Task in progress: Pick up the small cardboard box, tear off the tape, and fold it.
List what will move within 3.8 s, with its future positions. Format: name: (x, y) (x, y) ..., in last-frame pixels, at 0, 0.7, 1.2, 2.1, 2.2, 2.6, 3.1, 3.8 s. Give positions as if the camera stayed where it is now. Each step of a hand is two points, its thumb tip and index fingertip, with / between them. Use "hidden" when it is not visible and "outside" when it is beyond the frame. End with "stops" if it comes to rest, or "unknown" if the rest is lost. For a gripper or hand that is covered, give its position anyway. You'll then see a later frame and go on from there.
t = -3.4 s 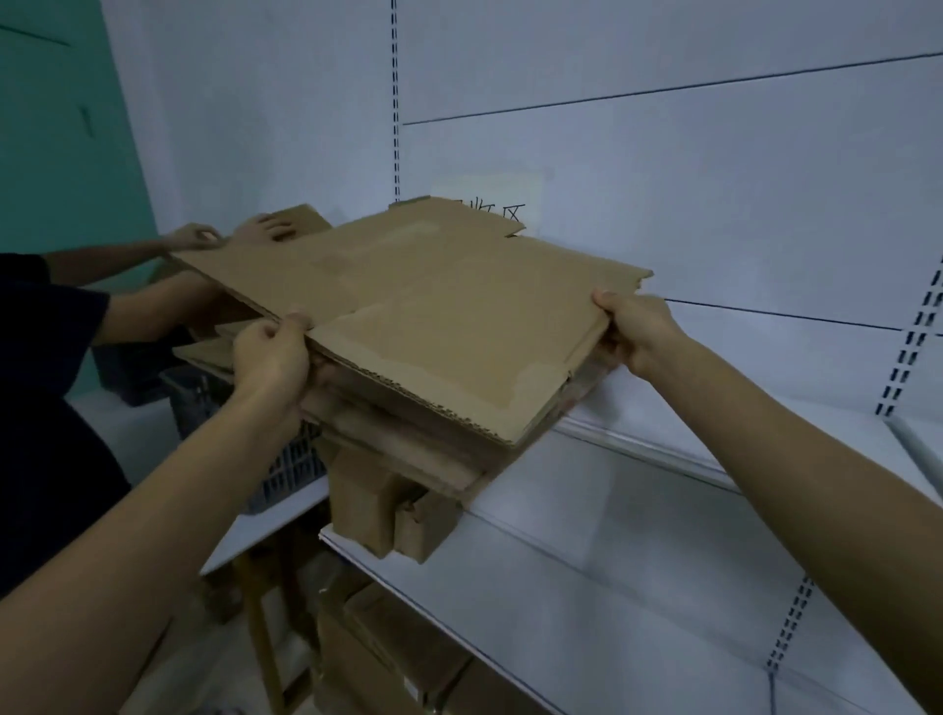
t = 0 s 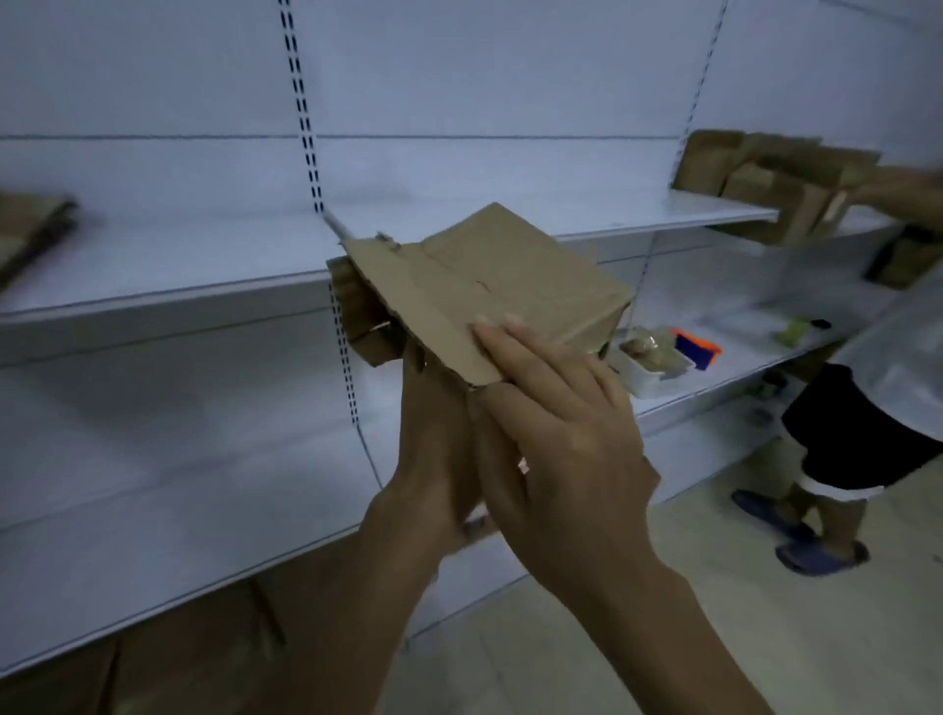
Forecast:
small cardboard box with label: (486, 295) (431, 153) (393, 151) (385, 167) (386, 166) (379, 145) (388, 151) (392, 155)
strip of clear tape: hidden (467, 152) hidden hidden hidden (396, 137) (404, 139) (410, 143)
left hand: (489, 314)/(487, 274) (461, 143)/(434, 174) (411, 162)/(402, 167) (399, 175)/(395, 171) (394, 165)/(398, 154) (368, 139)/(381, 139) (381, 143)/(388, 139) (384, 151)/(390, 142)
right hand: (473, 414)/(453, 393) (512, 211)/(504, 174) (424, 186)/(412, 161) (393, 184)/(395, 166) (392, 180)/(395, 157) (398, 152)/(397, 140) (406, 153)/(404, 152) (403, 158)/(405, 160)

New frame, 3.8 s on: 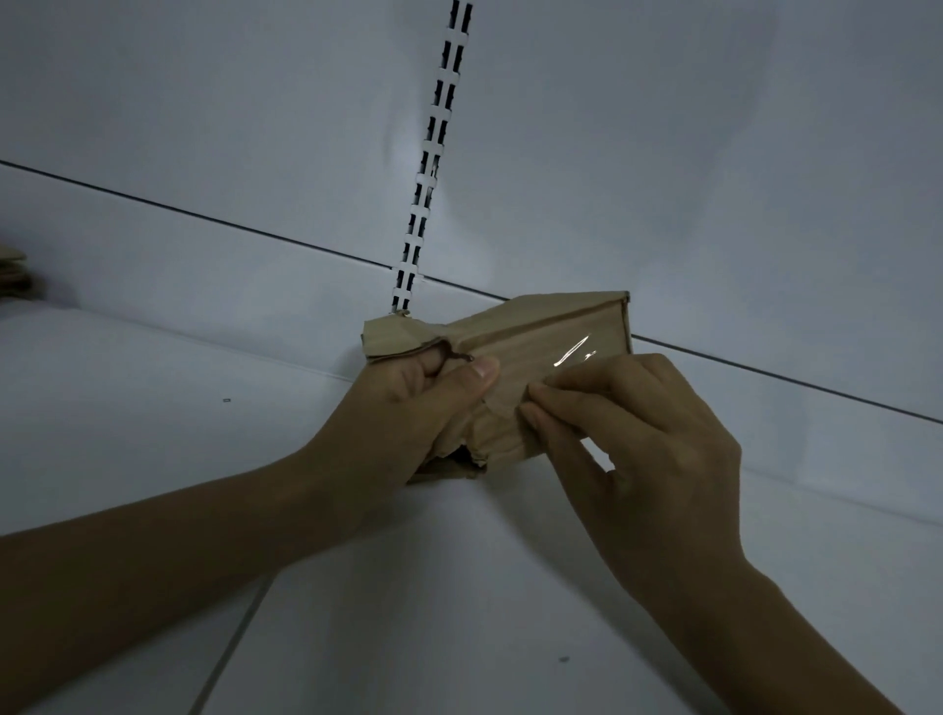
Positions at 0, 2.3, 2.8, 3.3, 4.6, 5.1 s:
small cardboard box with label: (508, 380) hidden (449, 396) (450, 400) (470, 392) (487, 395)
strip of clear tape: (567, 366) hidden (489, 404) (491, 402) (634, 360) (666, 343)

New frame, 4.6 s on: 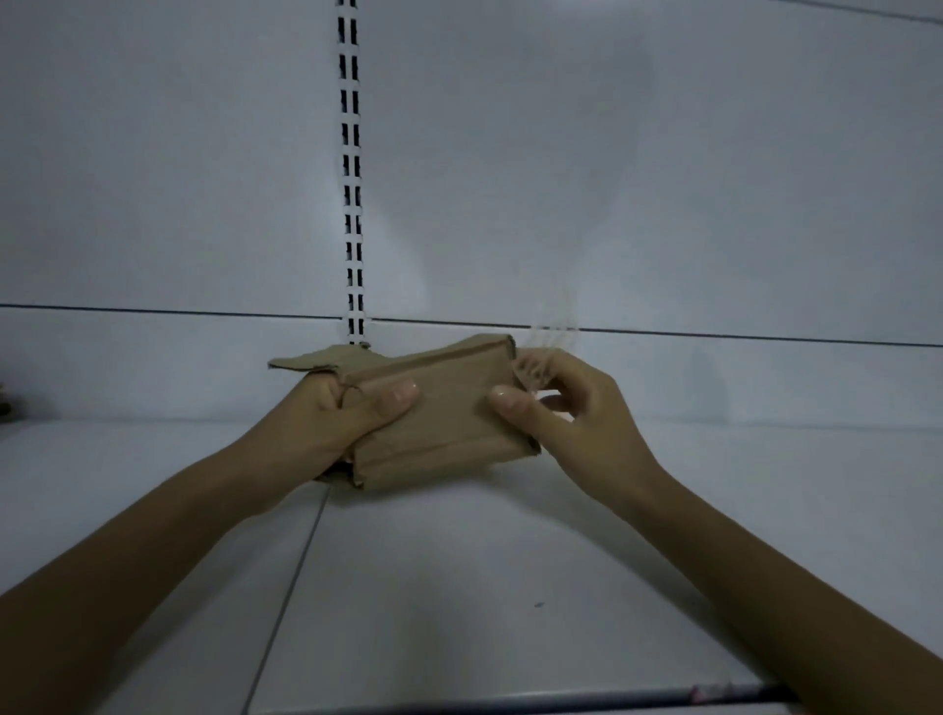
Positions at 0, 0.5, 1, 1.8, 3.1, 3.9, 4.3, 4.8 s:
small cardboard box with label: (420, 410) (433, 409) (453, 428) (443, 429) (432, 393) (383, 349) (361, 308) (413, 431)
strip of clear tape: (545, 354) (575, 333) (586, 410) (563, 322) (491, 334) (603, 351) (612, 362) (483, 346)
left hand: (423, 382)/(439, 404) (441, 394)/(456, 400) (440, 429)/(468, 400) (331, 319)/(323, 344) (444, 428)/(430, 364) (359, 400)/(328, 290) (353, 371)/(270, 252) (459, 412)/(443, 317)
right hand: (504, 371)/(493, 367) (546, 341)/(502, 359) (578, 351)/(555, 375) (544, 344)/(542, 364) (476, 407)/(483, 368) (623, 367)/(619, 373) (632, 364)/(622, 354) (560, 345)/(528, 356)

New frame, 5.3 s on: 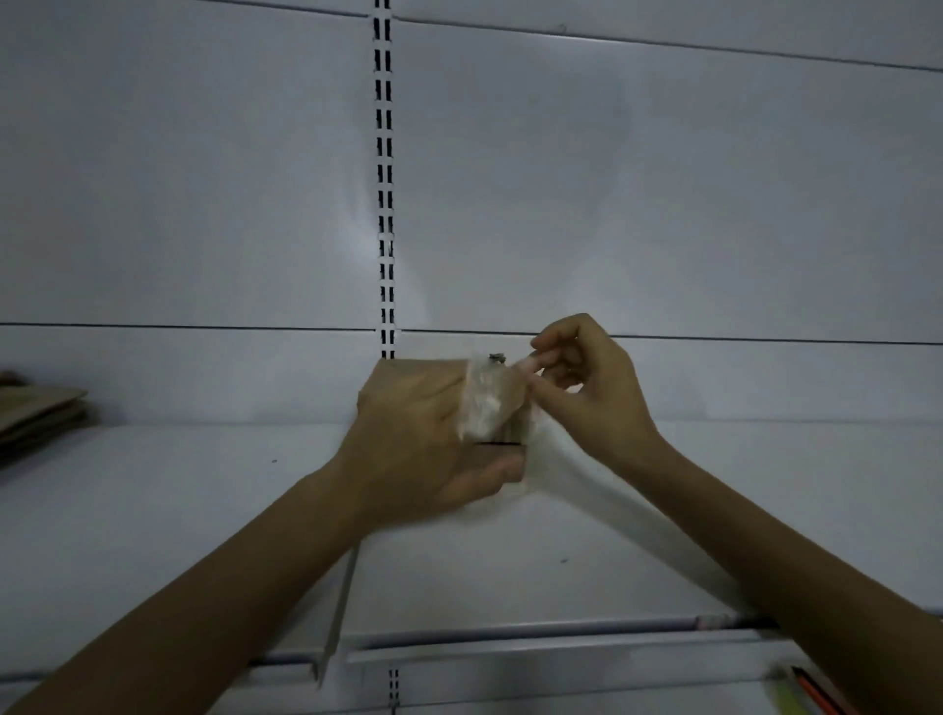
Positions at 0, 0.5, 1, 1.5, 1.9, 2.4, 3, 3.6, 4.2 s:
strip of clear tape: (495, 398) (592, 431) outside outside outside outside outside outside hidden
left hand: (526, 433)/(525, 362) (569, 462)/(601, 381) unknown
right hand: (524, 374)/(533, 354) (608, 390)/(557, 384) unknown

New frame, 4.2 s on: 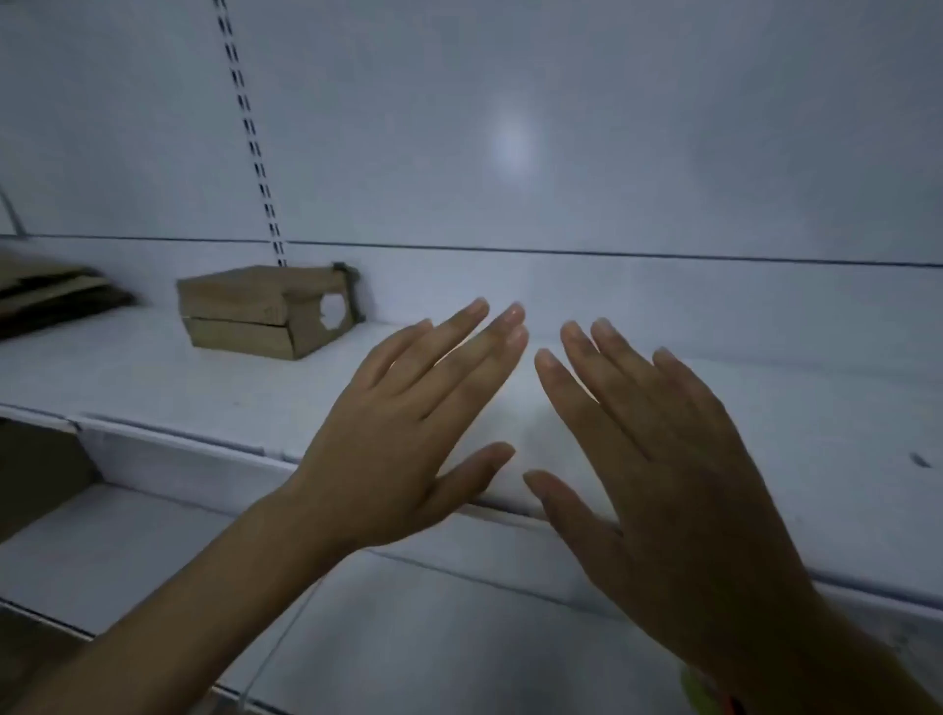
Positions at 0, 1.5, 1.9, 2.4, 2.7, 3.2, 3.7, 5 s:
small cardboard box with label: (268, 310) (284, 311) (266, 308) (253, 321) (269, 323) (286, 336) (232, 403) outside
left hand: (512, 434)/(514, 325) (213, 300)/(222, 270) (219, 304)/(138, 206) (197, 298)/(131, 207) (211, 313)/(158, 220) (209, 350)/(206, 300) (100, 477)/(153, 415) outside
right hand: (528, 467)/(542, 362) (266, 316)/(275, 269) (246, 270)/(271, 267) (217, 303)/(220, 257) (243, 304)/(256, 277) (253, 380)/(264, 326) (143, 458)/(179, 424) outside

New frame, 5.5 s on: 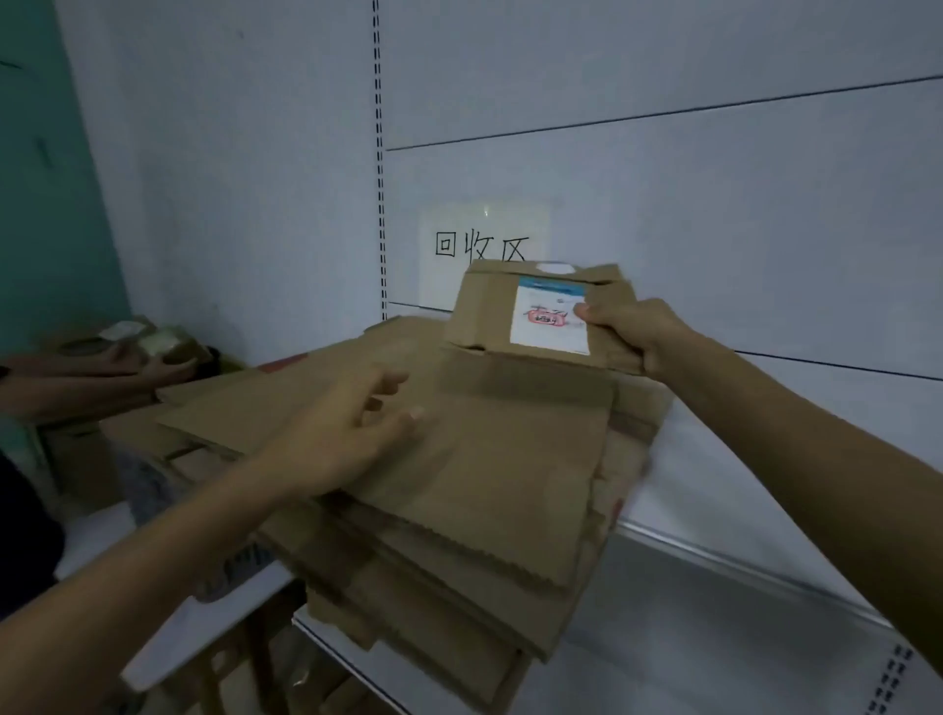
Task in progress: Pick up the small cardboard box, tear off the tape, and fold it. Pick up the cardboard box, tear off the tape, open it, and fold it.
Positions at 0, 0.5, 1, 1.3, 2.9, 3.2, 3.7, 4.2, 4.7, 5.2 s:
small cardboard box with label: (538, 313) (493, 363) (428, 340) (484, 347) hidden hidden (535, 361) stops
plain cardboard box with open flaps: (339, 616) (339, 616) (339, 616) (339, 616) (348, 619) outside hidden hidden outside outside
right hand: (576, 310)/(590, 316) (517, 348)/(519, 349) (422, 351)/(443, 347) (428, 354)/(437, 354) (372, 645)/(345, 661) outside unknown

